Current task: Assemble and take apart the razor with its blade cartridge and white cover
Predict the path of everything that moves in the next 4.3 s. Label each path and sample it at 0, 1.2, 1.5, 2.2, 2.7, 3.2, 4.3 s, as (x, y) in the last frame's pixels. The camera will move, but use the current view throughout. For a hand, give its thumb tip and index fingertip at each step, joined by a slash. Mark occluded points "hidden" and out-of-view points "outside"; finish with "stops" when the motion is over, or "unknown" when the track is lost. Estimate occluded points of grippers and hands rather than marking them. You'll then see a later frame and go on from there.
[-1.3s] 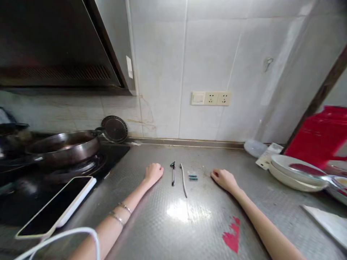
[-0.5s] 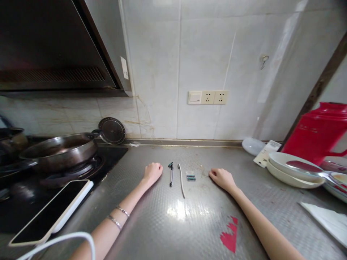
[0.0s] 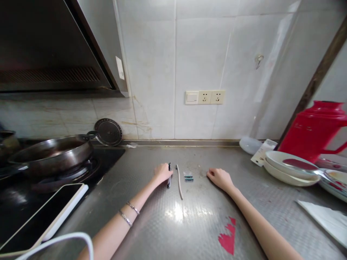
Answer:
black and silver razor handle: (169, 177) (160, 167) (160, 167) (167, 158) (169, 159) (169, 159) (166, 155)
dark razor blade cartridge: (170, 165) (165, 159) (165, 161) (169, 153) (172, 152) (171, 151) (172, 162)
left hand: (171, 172)/(169, 174) (163, 160)/(164, 165) (164, 161)/(163, 165) (168, 155)/(167, 163) (172, 156)/(171, 164) (172, 156)/(171, 164) (168, 150)/(169, 158)
right hand: (209, 172)/(212, 179) (209, 173)/(212, 179) (209, 173)/(212, 179) (208, 169)/(211, 176) (174, 149)/(172, 148) (173, 152)/(172, 151) (175, 162)/(172, 155)

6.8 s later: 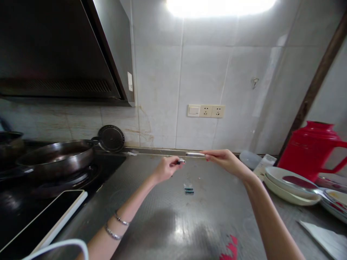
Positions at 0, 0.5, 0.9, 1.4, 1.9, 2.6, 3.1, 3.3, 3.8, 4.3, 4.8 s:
white toothbrush: (203, 155) (195, 159) (196, 158) (198, 157) (196, 159) (193, 161) (196, 158) (194, 160) (196, 158) (197, 159) (196, 162)
right hand: (206, 158)/(199, 154) (198, 161)/(191, 157) (199, 159)/(193, 156) (200, 159)/(194, 156) (199, 161)/(193, 157) (197, 162)/(191, 158) (198, 159)/(193, 157) (198, 161)/(192, 158) (199, 160)/(193, 157) (200, 161)/(195, 158) (201, 164)/(194, 161)

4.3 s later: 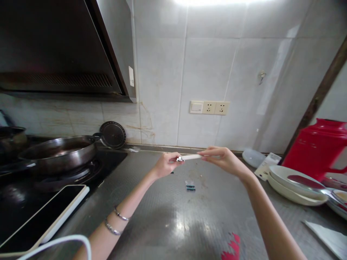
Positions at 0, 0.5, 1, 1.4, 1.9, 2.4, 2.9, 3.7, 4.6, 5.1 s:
black and silver razor handle: (177, 160) (177, 160) (177, 161) (178, 162) (179, 162) (178, 162) (178, 160) (170, 155) (174, 159) (179, 163)
white toothbrush: (200, 156) (199, 159) (200, 155) (201, 155) (201, 158) (201, 159) (205, 156) (205, 143) (192, 175) (194, 175)
left hand: (184, 163)/(184, 164) (183, 163)/(183, 163) (183, 164)/(184, 164) (184, 165)/(185, 166) (185, 165)/(185, 167) (185, 165)/(185, 165) (185, 164)/(184, 164) (170, 148)/(177, 150) (179, 158)/(179, 158) (183, 162)/(183, 161)
right hand: (204, 158)/(197, 155) (204, 161)/(197, 157) (204, 157)/(197, 153) (204, 157)/(198, 154) (205, 160)/(198, 156) (205, 161)/(198, 157) (208, 158)/(202, 156) (208, 146)/(205, 134) (191, 171)/(190, 160) (193, 172)/(194, 161)

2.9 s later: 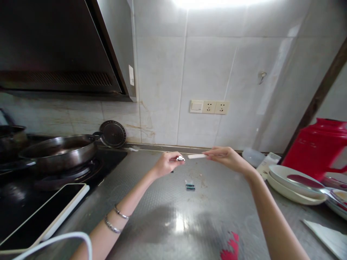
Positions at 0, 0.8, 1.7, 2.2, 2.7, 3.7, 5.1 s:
black and silver razor handle: (178, 159) (170, 154) (174, 158) (178, 162) (178, 161) (175, 161) (177, 166)
white toothbrush: (205, 155) (205, 142) (191, 173) (194, 174) (190, 178) (190, 180) (190, 184)
left hand: (185, 163)/(184, 163) (170, 147)/(177, 149) (178, 157)/(178, 157) (183, 161)/(182, 160) (182, 161)/(182, 160) (180, 161)/(179, 159) (183, 163)/(182, 162)
right hand: (208, 157)/(202, 155) (207, 145)/(204, 133) (190, 170)/(189, 159) (193, 171)/(193, 160) (190, 174)/(190, 161) (191, 175)/(192, 164) (191, 175)/(192, 165)

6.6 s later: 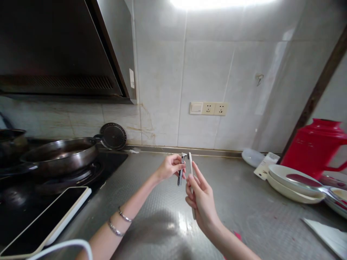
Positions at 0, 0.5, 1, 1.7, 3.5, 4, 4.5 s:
black and silver razor handle: (181, 170) (181, 170) (179, 171) (176, 164) (181, 171) (181, 171) (180, 174)
white toothbrush: (192, 183) (193, 180) (186, 187) (213, 143) hidden (199, 166) (202, 162)
left hand: (187, 165)/(184, 165) (186, 165)/(183, 165) (185, 164)/(182, 164) (183, 162)/(181, 161) (188, 171)/(186, 171) (188, 171)/(186, 172) (188, 170)/(188, 169)
right hand: (191, 174)/(194, 162) (191, 174)/(194, 162) (186, 177)/(187, 165) (213, 142)/(206, 140) unknown

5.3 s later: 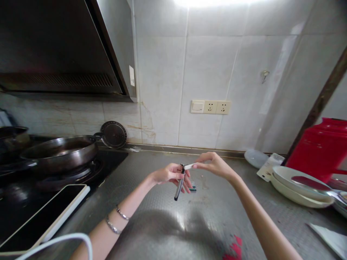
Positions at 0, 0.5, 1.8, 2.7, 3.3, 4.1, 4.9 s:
black and silver razor handle: (179, 184) (178, 186) (180, 168) (178, 163) stops
white toothbrush: (198, 165) (199, 165) (198, 162) (198, 171) (195, 165) (196, 167) (190, 169)
left hand: (186, 177)/(189, 178) (184, 180)/(187, 181) (184, 171)/(189, 167) (182, 167)/(185, 164) (181, 169)/(186, 165) (182, 170)/(185, 166) (181, 166)/(182, 162)
right hand: (195, 167)/(196, 168) (195, 169)/(197, 169) (194, 162)/(196, 170) (192, 169)/(205, 177) (190, 164)/(197, 172) (193, 167)/(205, 175) (186, 168)/(196, 177)

